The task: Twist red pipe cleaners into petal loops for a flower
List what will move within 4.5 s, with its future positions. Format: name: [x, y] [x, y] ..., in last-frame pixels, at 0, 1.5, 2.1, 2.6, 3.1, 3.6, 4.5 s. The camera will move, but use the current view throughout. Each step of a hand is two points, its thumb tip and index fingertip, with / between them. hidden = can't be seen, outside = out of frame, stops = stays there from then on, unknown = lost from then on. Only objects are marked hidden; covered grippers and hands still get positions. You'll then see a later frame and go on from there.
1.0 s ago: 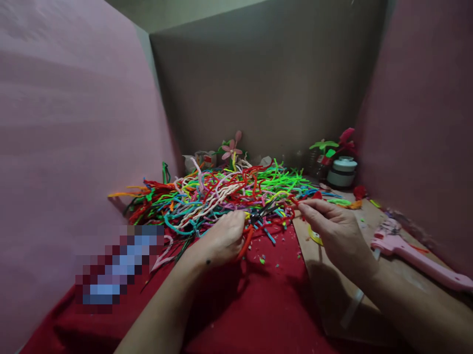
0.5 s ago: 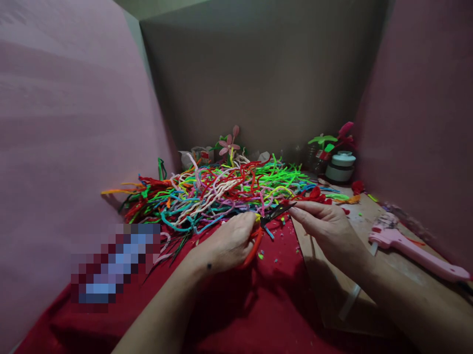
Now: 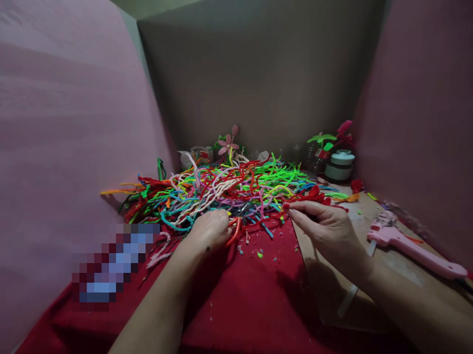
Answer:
scissors with yellow and red handles: [234, 218] [226, 228] [226, 228] [226, 228] [227, 227] [225, 222] [270, 210]
red pipe cleaner: [287, 207] [278, 217] [252, 206] [261, 209] [266, 211] [271, 204] [297, 195]
left hand: [231, 224]/[226, 227] [272, 215]/[273, 224] [224, 187]/[221, 198] [265, 210]/[272, 215] [222, 226]/[218, 226] [219, 228]/[222, 217] [259, 216]/[264, 197]
right hand: [290, 212]/[284, 212] [286, 231]/[278, 227] [289, 224]/[283, 221] [285, 227]/[275, 220] [286, 222]/[279, 223] [291, 203]/[292, 215] [308, 195]/[303, 199]

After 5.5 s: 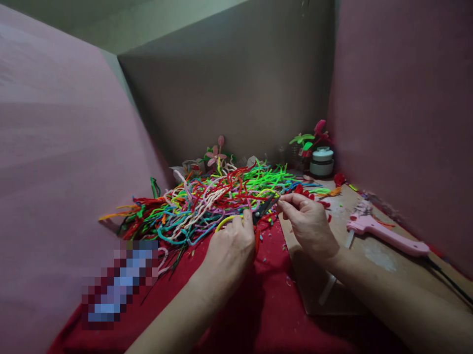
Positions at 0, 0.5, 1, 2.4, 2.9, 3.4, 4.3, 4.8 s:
scissors with yellow and red handles: [253, 218] [252, 220] [232, 231] [214, 234] stops
red pipe cleaner: [272, 204] [272, 204] [268, 199] [252, 203] [240, 208] [248, 210] [230, 178] [266, 199]
left hand: [240, 232]/[247, 212] [238, 235]/[246, 216] [228, 238]/[237, 225] [251, 211]/[252, 206] [204, 198]/[200, 190] [232, 193]/[238, 201] [198, 180]/[199, 183] [259, 200]/[262, 203]
right hand: [279, 201]/[276, 204] [279, 201]/[276, 206] [287, 188]/[285, 190] [273, 215]/[265, 212] [272, 214]/[268, 216] [268, 221]/[264, 221] [291, 185]/[283, 190] [274, 196]/[268, 201]

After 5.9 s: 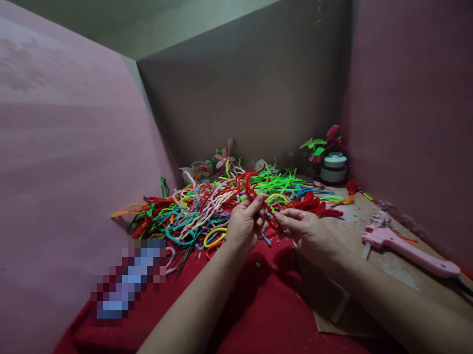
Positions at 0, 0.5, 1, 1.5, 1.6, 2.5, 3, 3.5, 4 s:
red pipe cleaner: [260, 202] [255, 203] [255, 200] [260, 200] [260, 200] [262, 211] [267, 212] [271, 210] [280, 214]
left hand: [264, 197]/[267, 198] [258, 198]/[262, 199] [260, 198]/[264, 203] [272, 212]/[273, 210] [275, 217]/[273, 221] [275, 216]/[263, 224] [280, 216]/[265, 230] [272, 224]/[271, 227] [276, 227]/[275, 233]
right hand: [276, 218]/[276, 224] [277, 218]/[270, 226] [273, 225]/[277, 227] [275, 223]/[278, 227] [275, 223]/[277, 228] [272, 231]/[273, 238] [274, 228]/[277, 233] [276, 230]/[282, 236] [275, 231]/[281, 237]

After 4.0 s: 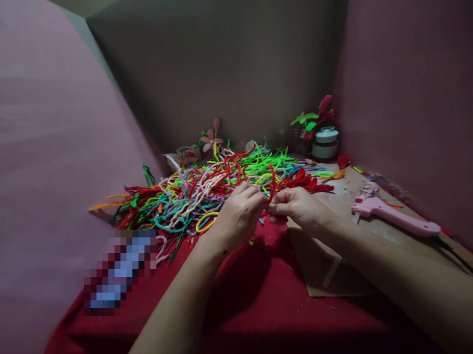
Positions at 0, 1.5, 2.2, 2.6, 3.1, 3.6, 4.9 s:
red pipe cleaner: [271, 192] [259, 188] [265, 201] [264, 206] [267, 208] [266, 210] [259, 208]
left hand: [267, 205]/[266, 211] [258, 193]/[255, 199] [265, 205]/[260, 216] [266, 199]/[263, 212] [265, 202]/[263, 212] [265, 202]/[265, 209] [262, 198]/[261, 208]
right hand: [266, 209]/[272, 214] [262, 204]/[265, 212] [271, 198]/[261, 196] [267, 205]/[266, 213] [268, 213]/[273, 220] [267, 210]/[268, 215] [259, 215]/[267, 230]

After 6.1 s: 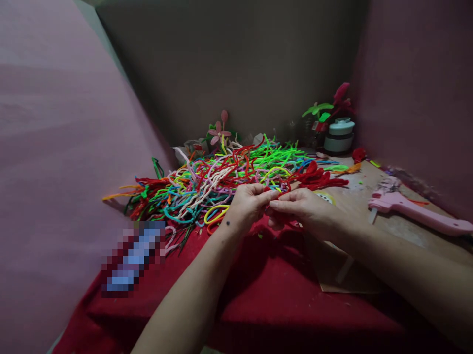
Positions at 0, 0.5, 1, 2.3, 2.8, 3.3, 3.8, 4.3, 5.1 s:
red pipe cleaner: [275, 197] [291, 195] [297, 193] [283, 182] [278, 188] [279, 188] [287, 190] [282, 182] [282, 186]
left hand: [284, 192]/[270, 203] [300, 203]/[296, 207] [307, 219]/[300, 225] [276, 192]/[279, 192] [276, 199]/[277, 201] [280, 204]/[280, 208] [281, 204]/[285, 190] [289, 196]/[274, 185] [282, 200]/[279, 195]
right hand: [269, 208]/[272, 222] [283, 179]/[282, 183] [293, 175]/[295, 177] [286, 196]/[291, 200] [284, 198]/[269, 193] [284, 201]/[286, 207] [283, 199]/[279, 208] [283, 189]/[282, 195] [282, 189]/[280, 195]

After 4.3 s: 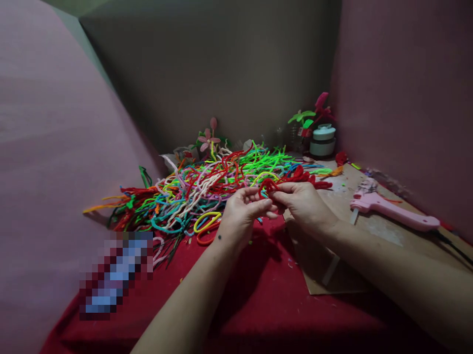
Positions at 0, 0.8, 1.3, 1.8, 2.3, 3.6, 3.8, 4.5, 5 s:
left hand: [275, 201]/[261, 190] [269, 206]/[266, 200] [267, 205]/[263, 201] [268, 205]/[263, 206] [273, 208]/[271, 202] [257, 192]/[257, 197] [260, 193]/[260, 198] [266, 198]/[265, 206] [265, 198]/[264, 201]
right hand: [270, 195]/[269, 201] [267, 195]/[266, 201] [269, 193]/[272, 203] [268, 201]/[267, 199] [269, 184]/[273, 193] [263, 205]/[269, 208] [259, 210]/[266, 213] [268, 192]/[266, 193] [269, 189]/[268, 199]

